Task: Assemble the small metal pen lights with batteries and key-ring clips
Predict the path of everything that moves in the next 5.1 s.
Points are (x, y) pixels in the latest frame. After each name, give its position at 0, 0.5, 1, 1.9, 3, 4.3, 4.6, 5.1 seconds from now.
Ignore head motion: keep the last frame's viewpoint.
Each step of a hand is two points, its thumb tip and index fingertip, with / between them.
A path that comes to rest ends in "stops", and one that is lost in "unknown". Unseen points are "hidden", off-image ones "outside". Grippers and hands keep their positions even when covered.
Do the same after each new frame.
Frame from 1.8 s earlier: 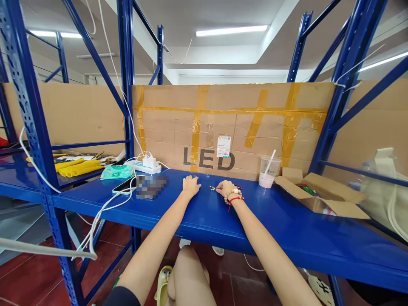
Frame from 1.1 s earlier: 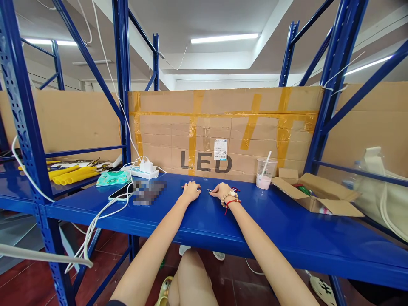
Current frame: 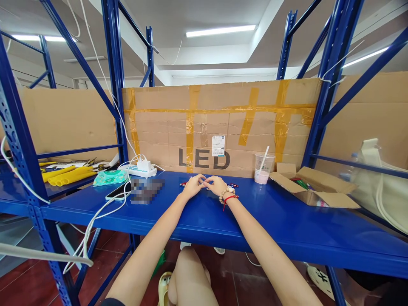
right hand: (204, 182)/(204, 183) (206, 190)/(206, 188) (207, 180)/(208, 183) (205, 175)/(205, 178) (205, 190)/(205, 189) stops

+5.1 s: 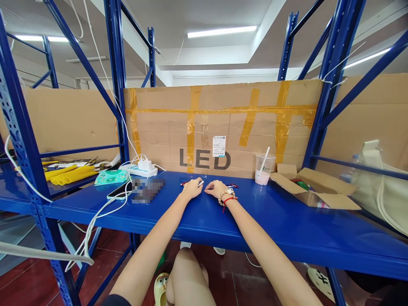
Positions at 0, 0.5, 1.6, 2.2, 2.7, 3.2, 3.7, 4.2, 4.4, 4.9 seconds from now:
right hand: (206, 191)/(206, 190) (209, 179)/(207, 180) (205, 181)/(204, 181) (205, 182)/(204, 182) (206, 179)/(206, 182) (216, 185)/(218, 190) (219, 182)/(218, 184) (213, 183)/(212, 183) (213, 183)/(213, 184) (217, 178)/(216, 180)

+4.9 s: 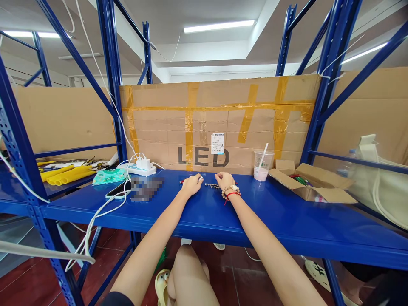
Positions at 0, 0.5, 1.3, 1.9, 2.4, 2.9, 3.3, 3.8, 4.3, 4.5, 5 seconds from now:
right hand: (216, 175)/(215, 178) (207, 185)/(206, 184) (206, 184)/(207, 184) (206, 183)/(206, 183) (207, 172)/(207, 174) (206, 177)/(207, 178) (207, 182)/(210, 182) (207, 184)/(210, 183) (207, 182)/(208, 182) (206, 180)/(208, 180) (210, 175)/(210, 177)

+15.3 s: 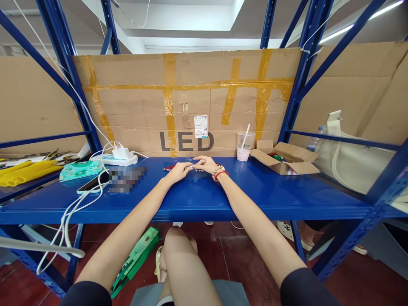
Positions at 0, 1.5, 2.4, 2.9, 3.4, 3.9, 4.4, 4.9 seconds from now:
right hand: (192, 167)/(192, 160) (191, 162)/(190, 158) (191, 167)/(193, 167) (191, 165)/(193, 166) (190, 166)/(193, 167) (190, 168)/(192, 169) (191, 169)/(193, 169) (195, 172)/(196, 173)

